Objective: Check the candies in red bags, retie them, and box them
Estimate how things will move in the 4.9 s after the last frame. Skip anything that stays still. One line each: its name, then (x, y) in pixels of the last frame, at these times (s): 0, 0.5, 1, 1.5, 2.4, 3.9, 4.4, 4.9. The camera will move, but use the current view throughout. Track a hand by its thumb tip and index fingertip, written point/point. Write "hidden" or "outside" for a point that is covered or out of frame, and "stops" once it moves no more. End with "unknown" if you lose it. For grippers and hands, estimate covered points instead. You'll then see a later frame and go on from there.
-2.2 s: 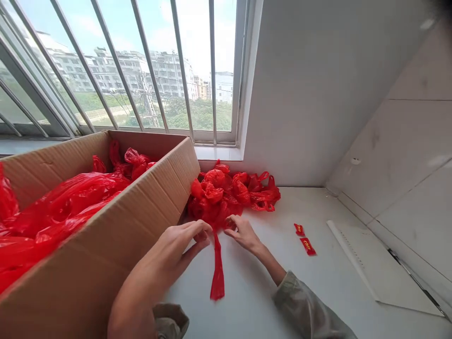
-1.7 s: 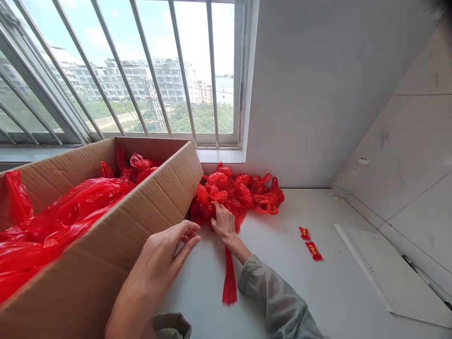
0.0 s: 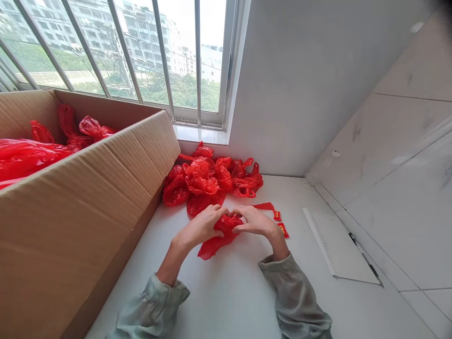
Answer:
red plastic bag: (223, 232) (223, 227) (224, 225) (223, 224) (218, 220) (217, 224) (211, 223) (223, 229)
left hand: (219, 232)/(227, 223) (210, 223)/(205, 226) (207, 231)/(215, 219) (206, 219)/(202, 224) (203, 197)/(198, 184) unknown
right hand: (234, 230)/(232, 225) (238, 226)/(241, 227) (246, 228)/(242, 218) (259, 213)/(258, 218) (251, 205)/(247, 210) (233, 228)/(229, 237) unknown

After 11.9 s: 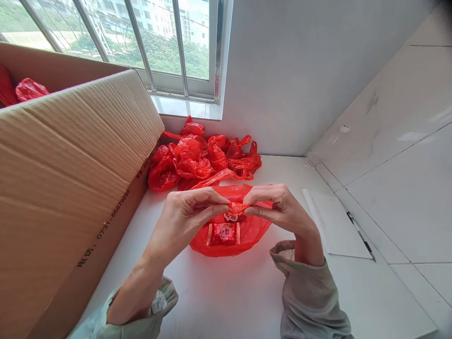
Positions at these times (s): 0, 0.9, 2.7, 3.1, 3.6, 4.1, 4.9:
left hand: (230, 208)/(229, 209) (226, 202)/(222, 212) (228, 213)/(222, 224) (233, 222)/(227, 222) (230, 213)/(221, 223) (235, 223)/(230, 196) (229, 217)/(225, 200)
right hand: (243, 213)/(249, 218) (226, 212)/(233, 213) (233, 219)/(233, 212) (235, 218)/(236, 216) (234, 222)/(232, 212) (235, 212)/(233, 200) (243, 197)/(240, 180)

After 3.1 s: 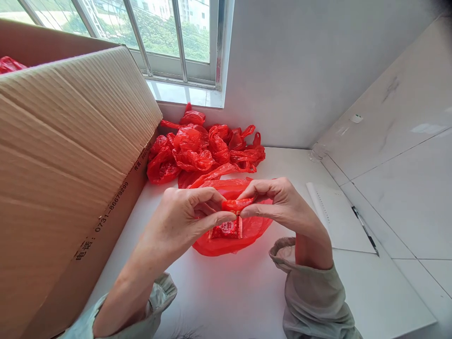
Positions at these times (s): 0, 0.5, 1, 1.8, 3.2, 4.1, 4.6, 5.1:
small red candy with yellow lettering: (235, 204) (234, 205) (240, 198) (235, 204) (232, 206) (231, 198) (229, 193) (228, 192)
left hand: (236, 217)/(229, 217) (233, 208)/(223, 218) (239, 219)/(233, 189) (232, 212)/(227, 193) (234, 215)/(232, 211) (236, 207)/(228, 207) (228, 203)/(225, 207) (227, 200)/(224, 205)
right hand: (238, 214)/(239, 211) (237, 217)/(235, 207) (239, 208)/(237, 194) (248, 190)/(245, 173) (238, 198)/(237, 186) (236, 199)/(237, 198) (229, 197)/(226, 192) (227, 197)/(225, 194)

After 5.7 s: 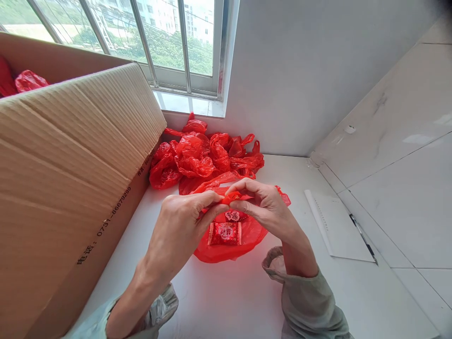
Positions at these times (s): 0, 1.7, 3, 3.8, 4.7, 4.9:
red candy packet with gold ends and white emblem: (225, 233) hidden (231, 214) (229, 210) (234, 207) (237, 209)
left hand: (227, 203)/(220, 214) (221, 208)/(225, 214) (236, 221)/(229, 228) (234, 219)/(229, 206) (230, 227)/(229, 204) (230, 228)/(229, 206)

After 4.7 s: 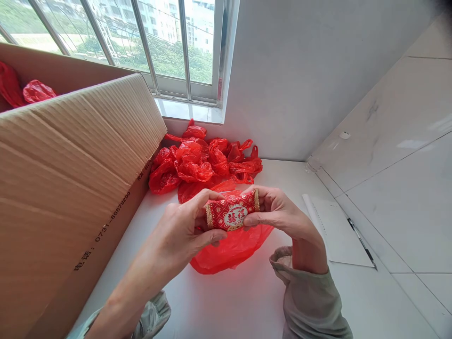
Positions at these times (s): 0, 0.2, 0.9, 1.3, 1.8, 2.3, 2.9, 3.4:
red candy packet with gold ends and white emblem: (232, 212) (235, 214) (232, 219) (231, 223) (229, 224) (227, 224) (229, 225) (230, 221)
right hand: (244, 223)/(241, 207) (244, 213)/(244, 207) (237, 213)/(242, 213) (233, 212)/(238, 217) (234, 214)/(237, 215) (232, 209)/(236, 213) stops

